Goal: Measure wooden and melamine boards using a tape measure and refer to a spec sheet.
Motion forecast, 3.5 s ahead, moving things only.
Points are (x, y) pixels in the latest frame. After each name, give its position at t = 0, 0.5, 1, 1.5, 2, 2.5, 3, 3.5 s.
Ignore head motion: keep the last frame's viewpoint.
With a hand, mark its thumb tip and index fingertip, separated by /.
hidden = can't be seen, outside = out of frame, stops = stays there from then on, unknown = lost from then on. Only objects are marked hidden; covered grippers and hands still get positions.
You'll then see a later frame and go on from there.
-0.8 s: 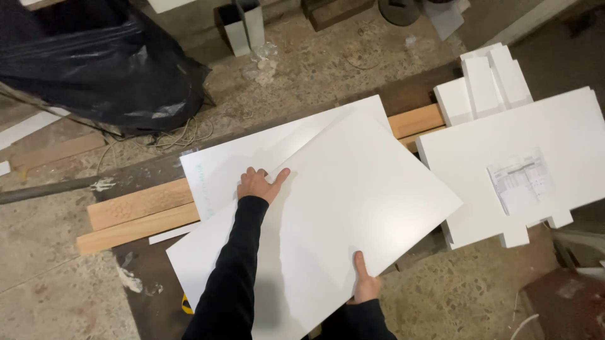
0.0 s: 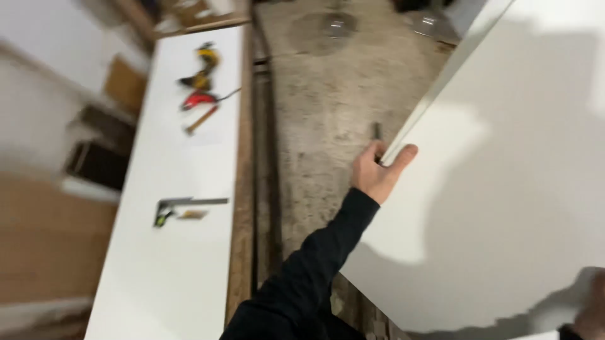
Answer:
stack of white melamine boards: (496, 184) (180, 241) outside outside outside outside outside outside
left hand: (409, 153)/(383, 164) (127, 314)/(144, 318) outside outside outside outside outside outside
right hand: outside/(601, 269) (238, 196)/(257, 194) outside/(105, 336) outside/(109, 334) outside outside (216, 293)/(205, 277) (241, 258)/(233, 240)

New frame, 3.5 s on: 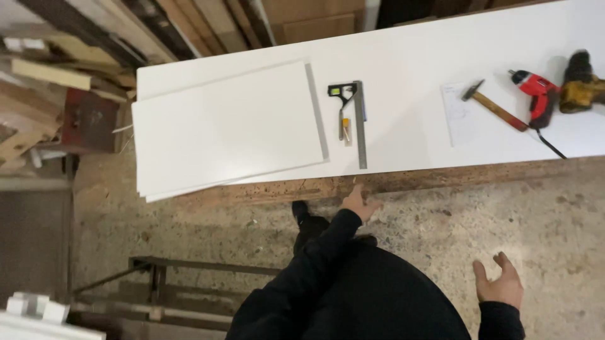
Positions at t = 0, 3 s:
right hand: (475, 259)/(503, 252) outside

